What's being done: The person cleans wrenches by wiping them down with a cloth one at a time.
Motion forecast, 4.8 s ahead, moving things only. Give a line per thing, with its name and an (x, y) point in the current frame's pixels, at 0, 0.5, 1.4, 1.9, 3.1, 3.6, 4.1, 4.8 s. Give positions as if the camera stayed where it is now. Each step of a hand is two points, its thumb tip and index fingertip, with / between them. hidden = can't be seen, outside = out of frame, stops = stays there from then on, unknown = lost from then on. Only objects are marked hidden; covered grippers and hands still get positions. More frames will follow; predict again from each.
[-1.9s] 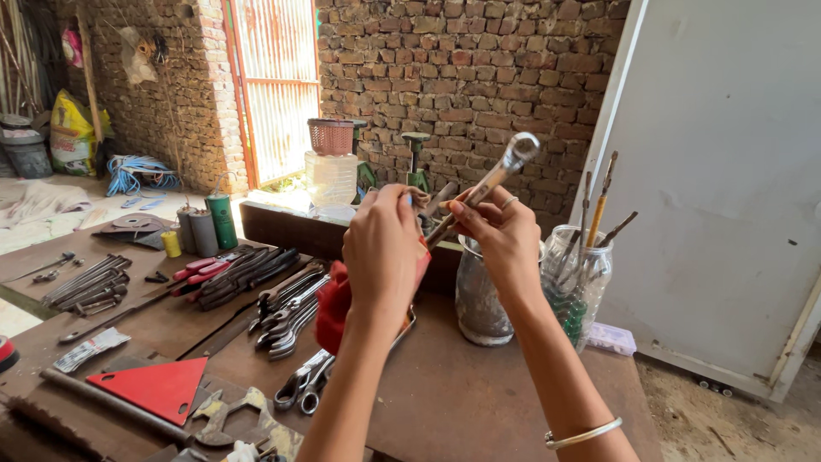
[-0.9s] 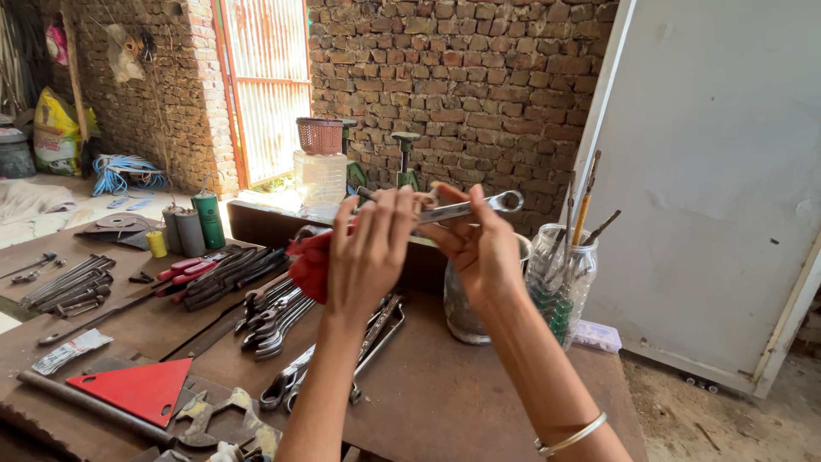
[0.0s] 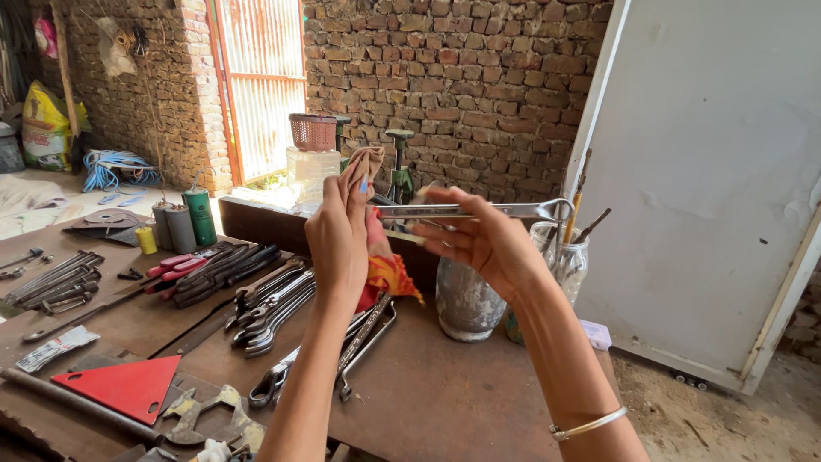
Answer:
shiny chrome ring wrench: (462, 212) (493, 200) (503, 198) (520, 199) (478, 203) (487, 202) (495, 187) (522, 194)
red and orange cloth: (378, 257) (358, 264) (376, 249) (397, 268) (392, 280) (301, 286) (320, 289) (288, 298)
left hand: (358, 186)/(355, 189) (340, 205)/(325, 163) (368, 181)/(350, 159) (405, 202)/(382, 167) (362, 205)/(369, 201) (377, 219)/(368, 216) (400, 225)/(390, 224) (377, 235)/(370, 234)
right hand: (465, 195)/(433, 192) (490, 179)/(463, 191) (504, 183)/(472, 182) (518, 185)/(484, 189) (479, 190)/(447, 191) (486, 192)/(452, 192) (501, 183)/(485, 182) (505, 195)/(498, 210)

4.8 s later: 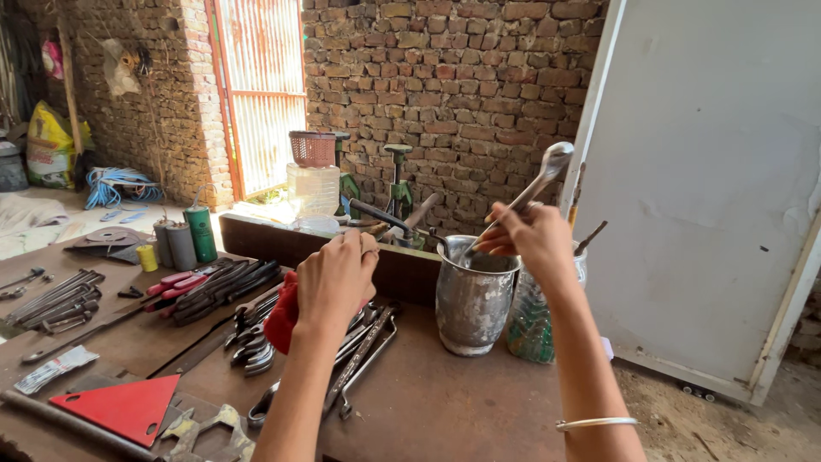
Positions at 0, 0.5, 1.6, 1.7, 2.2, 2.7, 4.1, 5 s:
shiny chrome ring wrench: (514, 207) (492, 224) (477, 242) (473, 242) (440, 249) stops
red and orange cloth: (283, 314) (287, 313) (285, 315) (283, 316) (283, 294) (405, 284) (421, 314) (434, 314)
dark ring wrench: (358, 357) (358, 357) (358, 357) (358, 357) (358, 357) (358, 357) (358, 357) (362, 340)
left hand: (371, 250)/(365, 249) (377, 255)/(368, 257) (374, 265)/(370, 267) (370, 267)/(367, 267) (353, 237)/(354, 242) (355, 209)/(383, 215) (333, 335)/(330, 323) (373, 334)/(363, 329)
right hand: (498, 208)/(491, 223) (475, 232)/(477, 240) (451, 253)/(473, 249) (448, 255)/(469, 242) (432, 230)/(453, 207) (397, 255)/(388, 195) (420, 281)/(385, 260) (429, 280)/(394, 260)

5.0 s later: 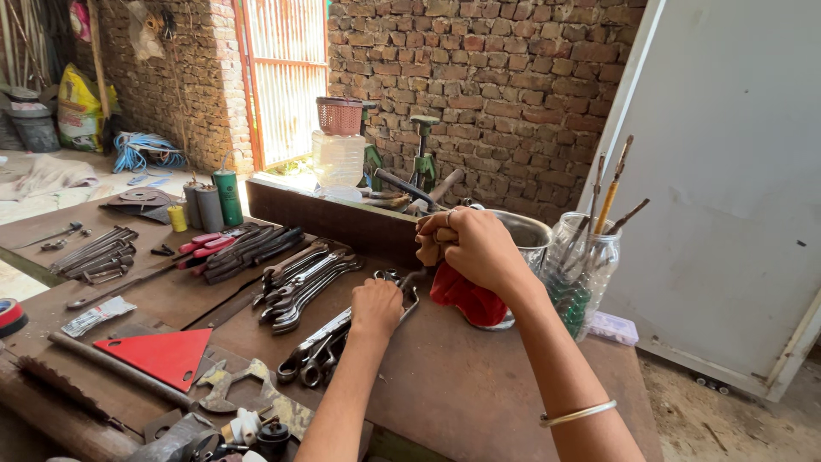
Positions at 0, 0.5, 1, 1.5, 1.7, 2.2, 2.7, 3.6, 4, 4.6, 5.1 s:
red and orange cloth: (462, 285) (478, 285) (474, 280) (492, 248) (505, 243) (506, 251) (497, 254) (465, 259) (449, 270) (465, 257) (456, 243)
dark ring wrench: (385, 308) (383, 298) (355, 255) (390, 219) (391, 218) (381, 227) (359, 228) (338, 236) (349, 233) (347, 229) (361, 228)
left hand: (393, 304)/(384, 299) (382, 292)/(377, 290) (354, 239)/(350, 265) (402, 211)/(385, 213) (416, 217)/(398, 209) (410, 224)/(394, 215) (397, 221)/(383, 208) (367, 216)/(386, 195) (371, 216)/(397, 191) (383, 219)/(384, 194) (385, 211)/(405, 189)
right hand: (459, 250)/(424, 229) (473, 247)/(437, 225) (469, 240)/(440, 216) (478, 177)/(485, 165) (485, 173)/(492, 152) (484, 217)/(483, 156) (469, 201)/(470, 170) (457, 196)/(470, 216) (465, 191)/(449, 206) (499, 170)/(465, 187) (492, 173)/(470, 166)

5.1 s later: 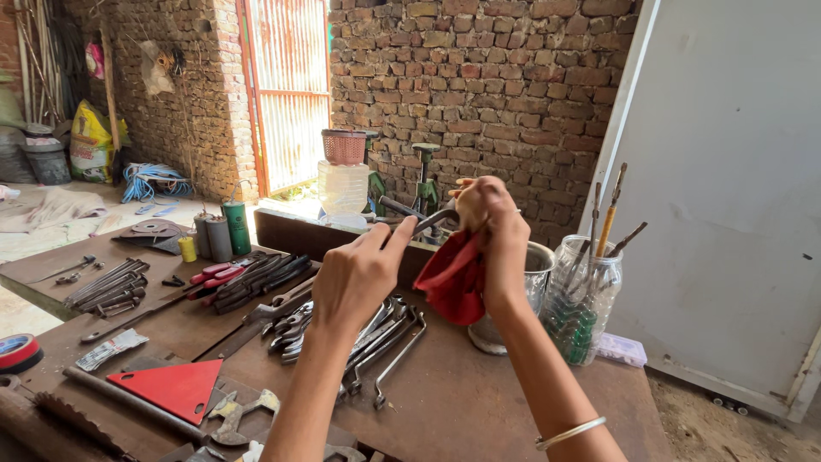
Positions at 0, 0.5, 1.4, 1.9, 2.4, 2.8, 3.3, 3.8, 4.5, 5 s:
red and orange cloth: (458, 267) (480, 283) (480, 283) (483, 293) (470, 303) (468, 340) (461, 315) (477, 386) (477, 362) (481, 382)
dark ring wrench: (366, 261) (382, 267) (428, 262) (453, 291) (455, 286) (437, 270) (439, 281) (426, 292) (445, 288) (430, 284)
left hand: (389, 238)/(407, 216) (409, 251)/(434, 233) (435, 230)/(445, 238) (460, 269)/(472, 257) (422, 228)/(434, 215) (425, 221)/(431, 207) (443, 232)/(440, 225) (416, 222)/(415, 220) (453, 241)/(445, 235) (441, 267)/(428, 262)
right hand: (491, 199)/(469, 192) (491, 188)/(475, 211) (478, 206)/(461, 214) (449, 241)/(450, 223) (452, 238)/(447, 231) (428, 285)/(422, 278) (433, 251)/(427, 240) (436, 343)/(429, 330) (448, 304)/(443, 301) (432, 341)/(428, 332)

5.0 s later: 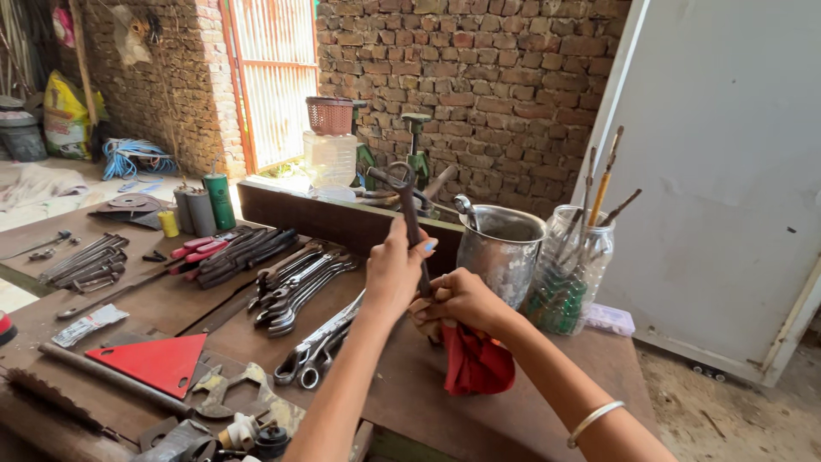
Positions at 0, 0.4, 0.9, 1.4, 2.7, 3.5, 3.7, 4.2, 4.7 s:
red and orange cloth: (472, 353) (469, 325) (472, 358) (466, 331) (463, 352) (463, 314) (477, 337) (469, 290) (491, 345)
dark ring wrench: (419, 257) (435, 249) (426, 251) (430, 244) (400, 261) (421, 253) (420, 261) (436, 268) (421, 263)
left hand: (431, 239)/(418, 234) (446, 235)/(436, 230) (438, 251)/(427, 243) (435, 202)/(429, 203) (385, 195)/(374, 156) (428, 191)/(419, 159) (421, 198)/(412, 154) (441, 201)/(443, 154) (416, 198)/(412, 152)
right hand: (422, 314)/(419, 305) (433, 272)/(438, 276) (421, 319)/(418, 309) (420, 286)/(417, 274) (410, 315)/(403, 303) (415, 267)/(408, 253) (421, 306)/(407, 290) (437, 223)/(430, 204) (431, 320)/(425, 313)

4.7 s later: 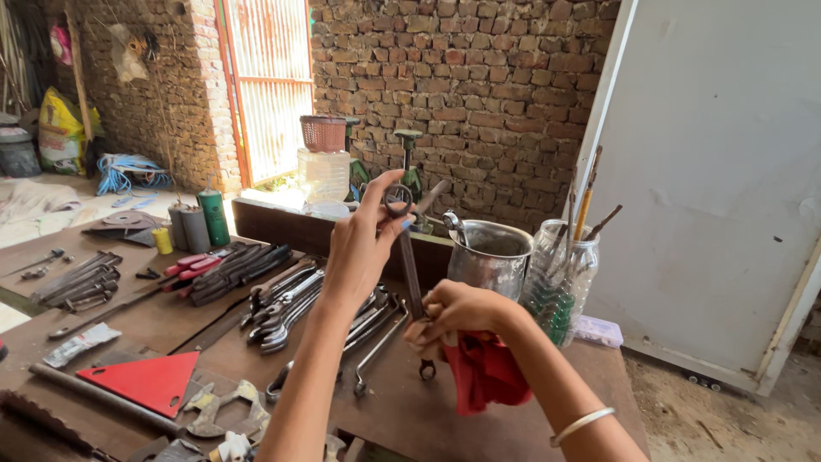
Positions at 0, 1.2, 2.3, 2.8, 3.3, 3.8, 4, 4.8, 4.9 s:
red and orange cloth: (482, 363) (485, 277) (481, 281) (498, 269) (478, 274) (438, 275) (432, 284) (448, 313) (446, 317)
dark ring wrench: (412, 282) (443, 299) (443, 297) (447, 291) (440, 295) (428, 309) (426, 304) (417, 287) (415, 288)
left hand: (406, 219)/(401, 174) (460, 234)/(462, 214) (452, 236)/(453, 212) (458, 235)/(454, 212) (447, 232)/(445, 208) (433, 231)/(439, 213) (414, 239)/(420, 226) (403, 225)/(419, 220) (405, 221)/(428, 224)
right hand: (423, 339)/(417, 332) (470, 208)/(466, 188) (480, 196)/(472, 181) (482, 203)/(465, 179) (477, 193)/(463, 194) (441, 190)/(428, 201) (414, 218)/(417, 215) (412, 263)/(409, 262) (407, 268)/(408, 265)

